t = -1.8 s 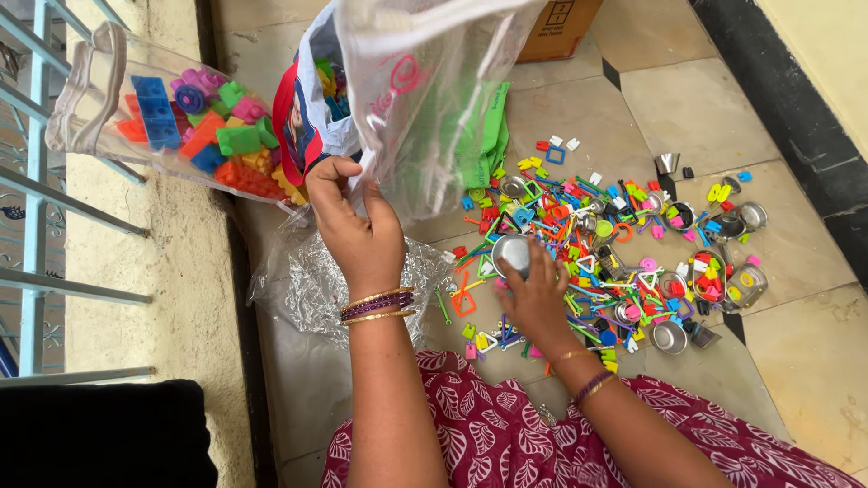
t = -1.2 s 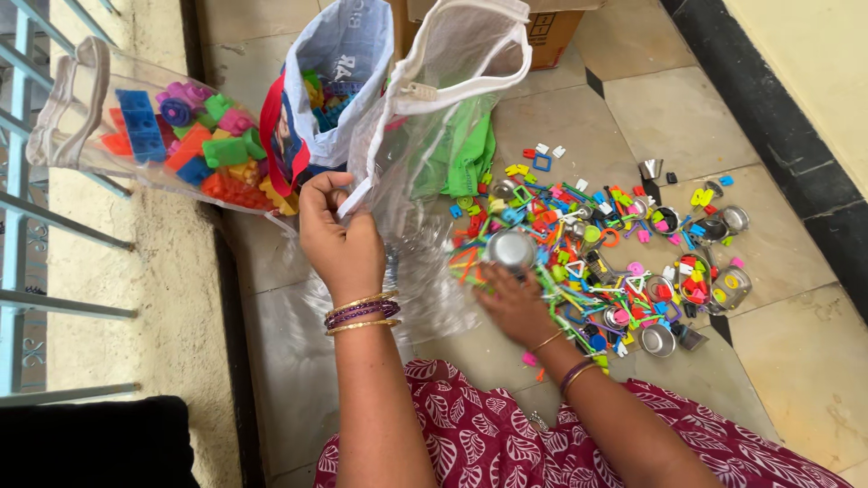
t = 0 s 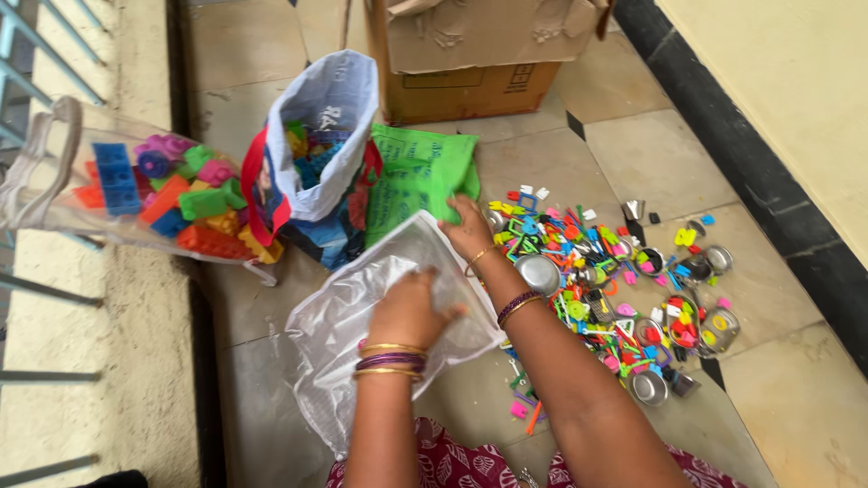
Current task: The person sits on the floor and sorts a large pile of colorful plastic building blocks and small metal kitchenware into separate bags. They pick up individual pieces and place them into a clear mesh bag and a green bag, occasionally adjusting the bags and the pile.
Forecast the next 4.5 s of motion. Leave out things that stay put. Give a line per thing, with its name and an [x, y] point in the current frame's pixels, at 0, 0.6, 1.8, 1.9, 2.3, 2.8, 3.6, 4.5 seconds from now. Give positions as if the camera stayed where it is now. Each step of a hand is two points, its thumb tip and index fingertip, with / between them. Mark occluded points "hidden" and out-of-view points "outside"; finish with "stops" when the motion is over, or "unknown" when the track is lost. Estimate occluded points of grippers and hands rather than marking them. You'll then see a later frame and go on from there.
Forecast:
clear mesh zipper bag with pink logo: [380, 319] [335, 336] [303, 356] stops
green cloth bag: [420, 176] [490, 204] [450, 221] [460, 222] [488, 219] [577, 271] [616, 272] [674, 289]
left hand: [462, 310]/[433, 273] [460, 337]/[438, 288] [364, 239]/[343, 221] [371, 246]/[364, 211] [383, 245]/[394, 237] [427, 266]/[447, 240] [437, 271]/[435, 225] [458, 283]/[470, 238]
right hand: [438, 222]/[446, 200] [436, 158]/[436, 90] [503, 204]/[502, 198] [487, 229]/[488, 222] [500, 211]/[505, 201] [504, 278]/[491, 246] [554, 414]/[549, 416] [620, 371]/[624, 341]

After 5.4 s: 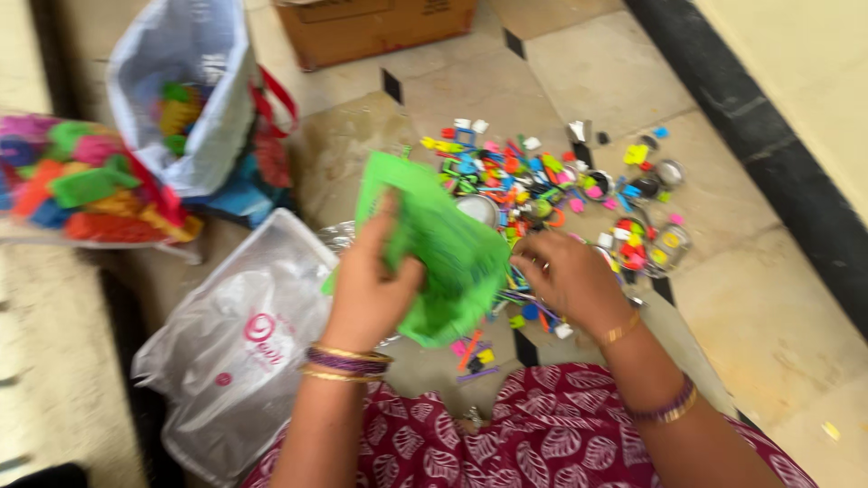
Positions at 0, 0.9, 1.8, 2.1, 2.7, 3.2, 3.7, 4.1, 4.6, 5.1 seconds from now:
green cloth bag: [431, 251] [400, 225] [423, 234] [419, 232] [364, 220] [378, 228] [380, 230] [384, 231] [412, 233] [404, 230]
round steel bowl: [476, 211] [476, 211] [476, 211] [476, 211] [476, 211] [465, 225] [467, 231] [468, 235] [496, 212] [408, 268]
small steel cup: hidden [529, 244] [532, 251] [458, 236] [377, 252] [380, 255] [376, 257] [379, 256] hidden hidden
left hand: [404, 259]/[381, 191] [367, 241]/[322, 183] [397, 255]/[363, 189] [419, 258]/[389, 189] [334, 231]/[278, 180] [348, 235]/[294, 183] [349, 234]/[299, 184] [354, 236]/[303, 182] [422, 282]/[358, 180] [397, 272]/[330, 177]
right hand: [522, 269]/[527, 261] [535, 254]/[528, 232] [531, 269]/[517, 234] [517, 276]/[504, 210] [476, 275]/[475, 235] [486, 245]/[480, 218] [470, 256]/[462, 227] [470, 250]/[462, 231] [517, 216]/[521, 190] [530, 214]/[528, 185]

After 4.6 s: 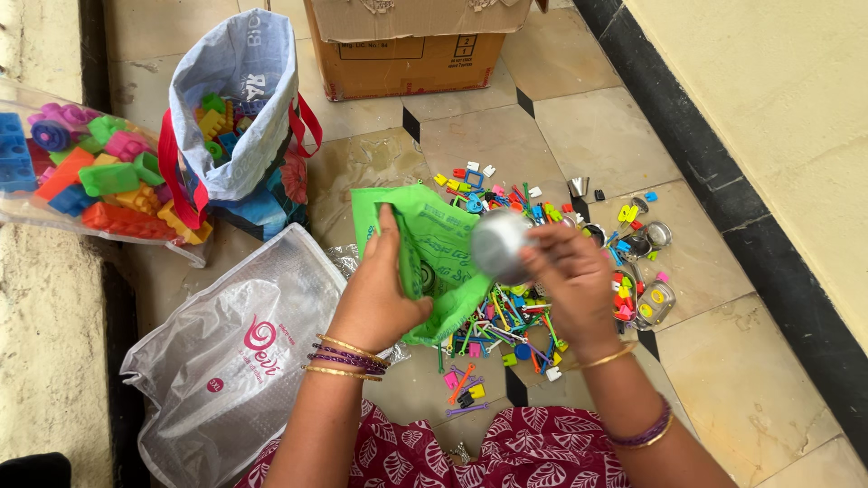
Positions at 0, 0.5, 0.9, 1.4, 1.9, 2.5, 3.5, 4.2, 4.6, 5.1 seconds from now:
green cloth bag: [423, 258] [416, 253] [419, 253] [428, 254] [428, 255] [428, 255] [423, 261] [417, 255] [404, 251] [420, 256]
round steel bowl: [503, 245] [417, 287] [421, 283] [434, 283] [431, 277] [433, 278] [431, 283] [414, 277] [407, 270] [417, 278]
small steel ladle: hidden hidden [520, 273] [522, 262] hidden hidden [522, 243] hidden hidden hidden
left hand: [428, 304]/[379, 204] [406, 292]/[354, 199] [409, 293]/[362, 201] [427, 295]/[383, 201] [425, 294]/[383, 203] [422, 294]/[381, 205] [428, 297]/[384, 208] [405, 288]/[354, 199] [389, 279]/[333, 194] [416, 290]/[367, 201]
right hand: [521, 251]/[526, 228] [528, 253]/[529, 227] [515, 281]/[515, 261] [522, 245]/[525, 252] [531, 242]/[531, 229] [523, 282]/[528, 282] [566, 228]/[572, 217] [536, 219]/[532, 210] [529, 240]/[528, 232] [536, 208]/[543, 197]

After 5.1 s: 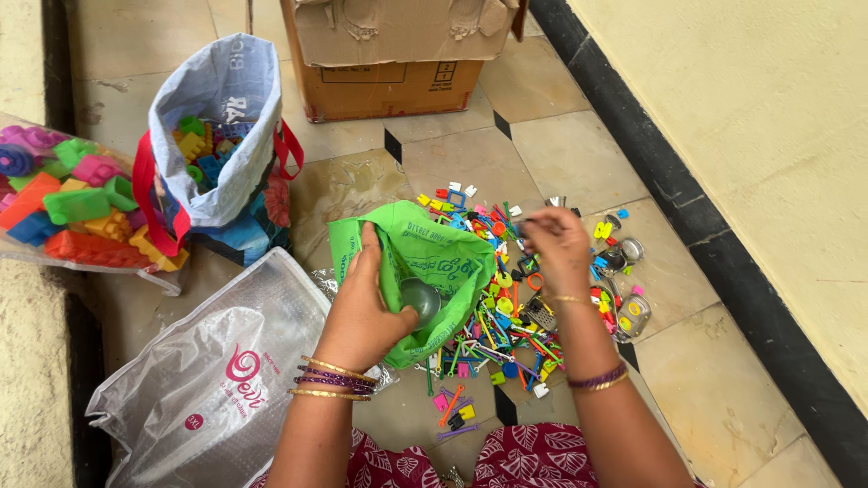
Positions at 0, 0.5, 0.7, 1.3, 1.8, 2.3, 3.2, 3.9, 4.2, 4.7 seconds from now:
small steel pot: [574, 252] [574, 252] [567, 254] [555, 257] [554, 257] [531, 259] hidden hidden [580, 263] [580, 263]
small steel tumbler: [556, 203] [556, 203] [556, 203] [556, 203] [556, 203] [556, 203] [554, 210] [533, 236] [477, 274] hidden
left hand: [414, 312]/[364, 222] [413, 315]/[367, 227] [417, 317]/[370, 228] [417, 312]/[369, 224] [419, 315]/[370, 227] [420, 312]/[373, 226] [419, 312]/[374, 228] [426, 310]/[383, 226] [429, 313]/[387, 227] [420, 317]/[382, 231]
right hand: [528, 228]/[535, 218] [500, 234]/[501, 220] [550, 251]/[549, 237] [552, 259]/[555, 256] [563, 243]/[560, 244] [531, 243]/[534, 230] [547, 228]/[567, 194] [525, 257]/[538, 251] [467, 305]/[488, 289] [568, 287]/[578, 273]

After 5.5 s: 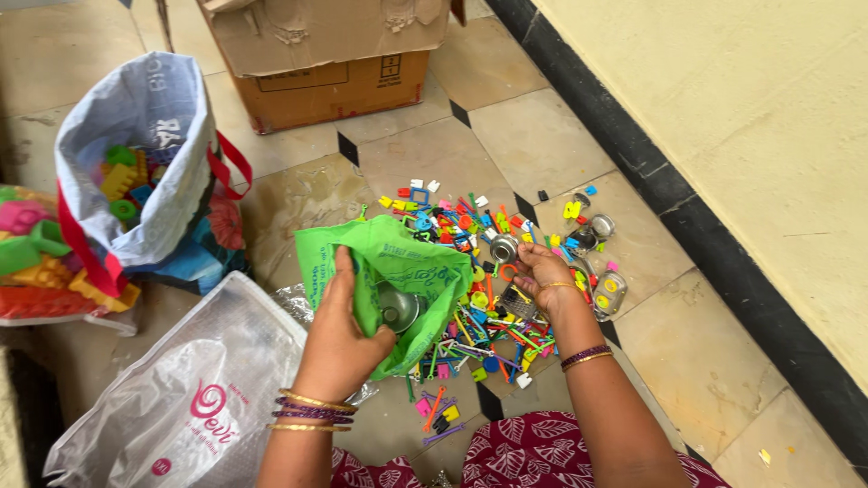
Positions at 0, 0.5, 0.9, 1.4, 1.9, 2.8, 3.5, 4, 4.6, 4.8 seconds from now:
small steel pot: [503, 249] [509, 250] [433, 274] [414, 315] [420, 311] [422, 308] hidden hidden hidden hidden
small steel grater: [515, 302] [515, 302] [515, 302] [515, 302] [511, 298] [493, 297] [405, 315] stops
tiny steel dish: hidden hidden hidden [557, 307] [557, 307] [557, 307] [557, 307] [558, 296] [559, 285] [562, 279]
left hand: [387, 329]/[336, 247] [388, 329]/[339, 246] [390, 330]/[341, 246] [390, 325]/[342, 245] [394, 329]/[346, 249] [400, 328]/[356, 248] [387, 326]/[337, 244] [388, 328]/[339, 251] stops
right hand: [521, 249]/[519, 249] [526, 244]/[522, 242] [442, 268]/[439, 258] [571, 288]/[574, 277] [525, 321]/[526, 314] [532, 270]/[521, 278] [552, 249]/[548, 238] [544, 309]/[547, 307] [556, 300]/[561, 299] [565, 282]/[567, 285]

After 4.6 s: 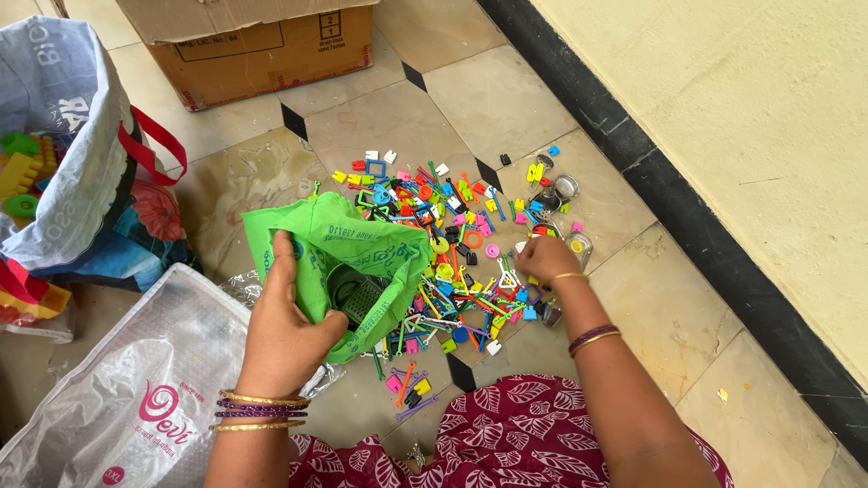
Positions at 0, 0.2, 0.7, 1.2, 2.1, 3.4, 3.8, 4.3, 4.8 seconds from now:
green cloth bag: [342, 271] [344, 272] [341, 271] [338, 270] [363, 268] [343, 273] [343, 272] [336, 271] [344, 272]
tiny steel dish: [523, 252] [526, 246] [360, 278] hidden hidden hidden hidden hidden hidden
tiny steel cup: [551, 314] [551, 314] [550, 313] [549, 313] [459, 261] hidden hidden hidden hidden
toy steel stove with yellow burners: [543, 246] [543, 246] [543, 246] [543, 246] [543, 246] [484, 237] [485, 230] hidden hidden
left hand: [340, 313]/[282, 234] [342, 315]/[283, 233] [353, 320]/[297, 233] [338, 319]/[281, 232] [374, 325]/[322, 233] [345, 319]/[292, 230] stops
right hand: [521, 267]/[526, 265] [528, 248]/[531, 251] [424, 276]/[412, 261] [543, 305]/[561, 289] [477, 249]/[478, 237] [517, 239]/[512, 240] [521, 216]/[514, 219] [444, 259]/[430, 251] [561, 276]/[567, 266]

